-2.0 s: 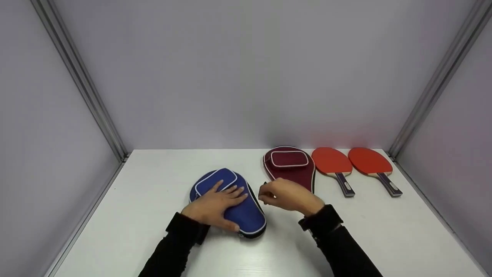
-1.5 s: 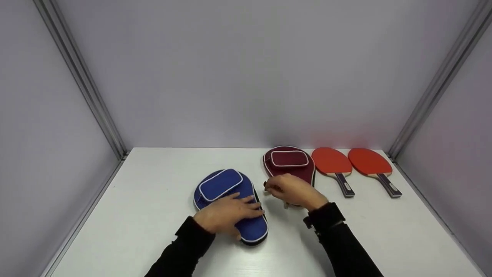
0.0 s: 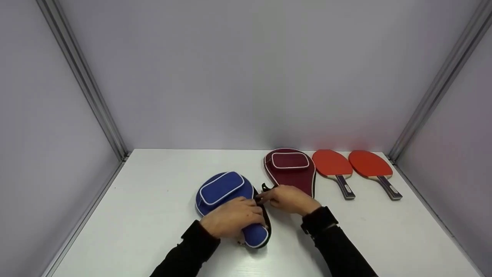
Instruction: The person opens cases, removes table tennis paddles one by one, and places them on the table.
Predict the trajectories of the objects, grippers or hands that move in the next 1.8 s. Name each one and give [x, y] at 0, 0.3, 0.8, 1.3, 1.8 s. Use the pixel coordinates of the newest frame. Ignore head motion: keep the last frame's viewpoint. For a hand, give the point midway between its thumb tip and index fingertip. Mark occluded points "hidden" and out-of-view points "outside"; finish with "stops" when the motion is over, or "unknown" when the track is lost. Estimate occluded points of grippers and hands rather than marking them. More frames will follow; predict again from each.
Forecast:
blue paddle case with black lining: [232, 206] [234, 197] [233, 187] [227, 191] hidden
left hand: [254, 229] [248, 218] [237, 208] [223, 190] unknown

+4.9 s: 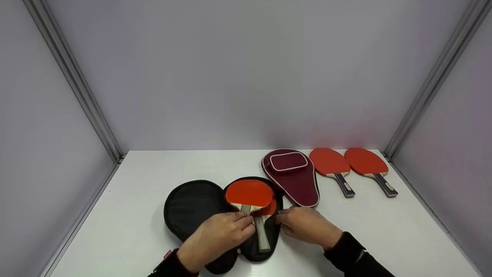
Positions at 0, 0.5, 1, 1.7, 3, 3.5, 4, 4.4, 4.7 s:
red paddle with gray handle: [248, 199] [238, 188] [225, 178] [184, 158] [146, 166] [145, 166] [148, 164] [149, 167] [149, 168]
left hand: [246, 224] [224, 194] [205, 182] [168, 169] [135, 173] [137, 179] [140, 184] [139, 188] [148, 181]

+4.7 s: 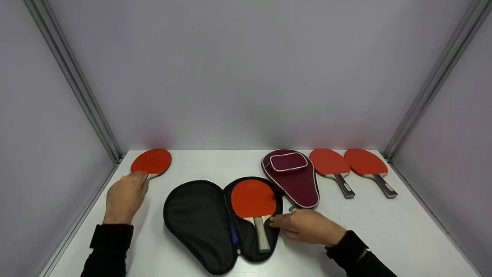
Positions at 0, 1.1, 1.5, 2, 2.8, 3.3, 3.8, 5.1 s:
red paddle with gray handle: [255, 206] [255, 206] [255, 206] [255, 206] [255, 207] [252, 207] [251, 203] [239, 186]
left hand: [148, 180] [215, 189] [236, 207] [253, 230] [265, 252] [256, 249] [253, 240] [220, 187]

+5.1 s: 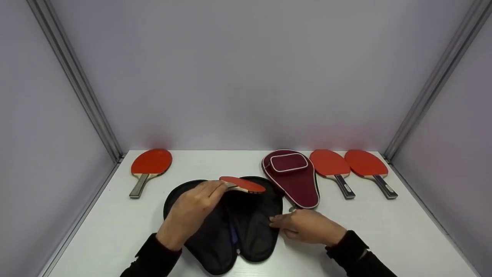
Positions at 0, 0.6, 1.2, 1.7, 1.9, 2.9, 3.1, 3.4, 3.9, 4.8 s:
blue paddle case with black lining: [225, 221] [225, 221] [225, 221] [225, 221] [225, 221] [225, 221] [225, 221] [225, 221] [225, 222] [235, 218]
red paddle with gray handle: [239, 186] [223, 172] [201, 164] [191, 165] [189, 165] [190, 162] [191, 164] stops
left hand: [221, 187] [205, 176] [186, 169] [176, 167] [177, 168] [177, 183] [176, 186] [175, 185] [183, 185] [204, 169]

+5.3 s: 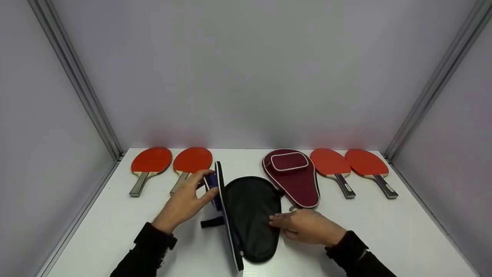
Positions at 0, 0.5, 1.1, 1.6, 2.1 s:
left hand: [218, 179] [227, 193] [230, 204] [257, 250] unknown

